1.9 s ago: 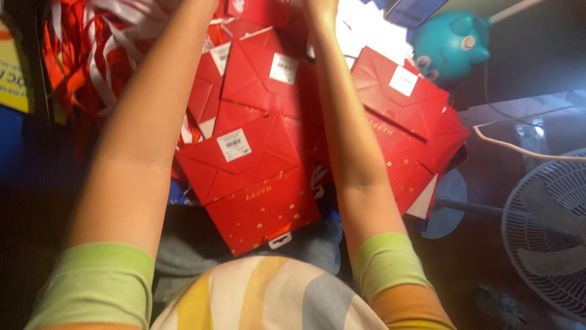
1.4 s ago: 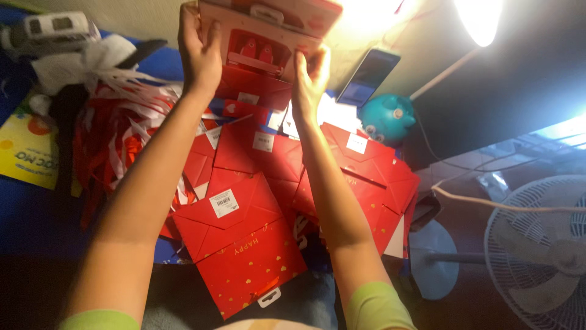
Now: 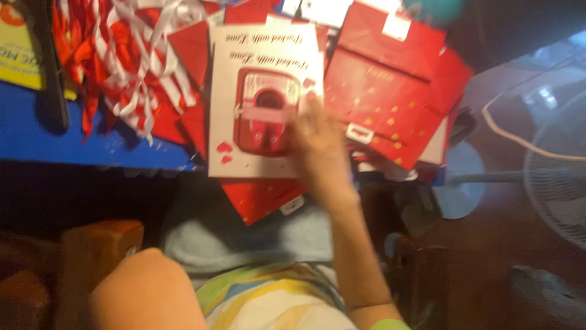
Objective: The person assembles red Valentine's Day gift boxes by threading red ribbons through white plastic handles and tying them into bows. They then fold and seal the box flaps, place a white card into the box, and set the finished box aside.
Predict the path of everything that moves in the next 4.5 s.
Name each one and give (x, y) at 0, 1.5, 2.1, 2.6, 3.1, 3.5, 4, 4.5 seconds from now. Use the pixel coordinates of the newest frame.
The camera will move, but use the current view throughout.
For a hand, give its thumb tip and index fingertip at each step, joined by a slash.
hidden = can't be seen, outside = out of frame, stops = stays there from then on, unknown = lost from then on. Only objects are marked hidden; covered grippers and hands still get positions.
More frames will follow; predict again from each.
stack of white "Packed with Love" gift bags: (264, 101) (196, 203) (189, 191) (183, 192) (123, 220) (135, 217) (99, 244) (157, 198)
red HAPPY gift bag with gold hearts: (259, 194) (259, 194) (259, 194) (259, 194) (259, 194) (259, 194) (171, 228) (231, 190)
left hand: (305, 262)/(339, 256) outside unknown
right hand: (291, 139)/(286, 105) (170, 255)/(169, 216) (205, 228)/(202, 194) (230, 222)/(238, 187) (246, 229)/(258, 202) (237, 242)/(259, 202) (248, 202)/(250, 194) (255, 222)/(259, 195)

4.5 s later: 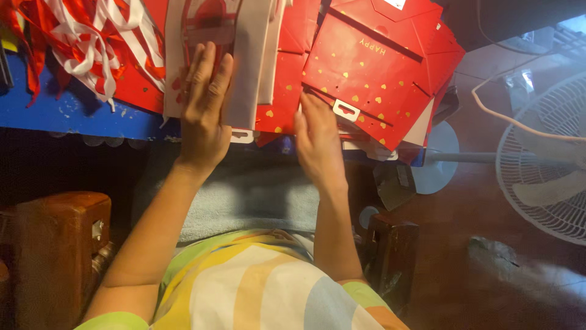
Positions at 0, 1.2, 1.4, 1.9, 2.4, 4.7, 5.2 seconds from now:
stack of white "Packed with Love" gift bags: (220, 55) (195, 71) (157, 78) (185, 68) (134, 94) (319, 74) (308, 75)
red HAPPY gift bag with gold hearts: (279, 78) (241, 58) (249, 56) (244, 55) (302, 58) (414, 70) (414, 70)
left hand: (221, 94)/(229, 59) (198, 98)/(178, 66) (181, 101)/(166, 70) (200, 97)/(189, 70) (165, 109)/(152, 79) unknown
right hand: (296, 113)/(302, 91) (249, 107)/(260, 83) (281, 95)/(281, 82) (265, 90)/(262, 80) (326, 101)/(338, 83) (363, 121)/(380, 84) (352, 118)/(367, 82)

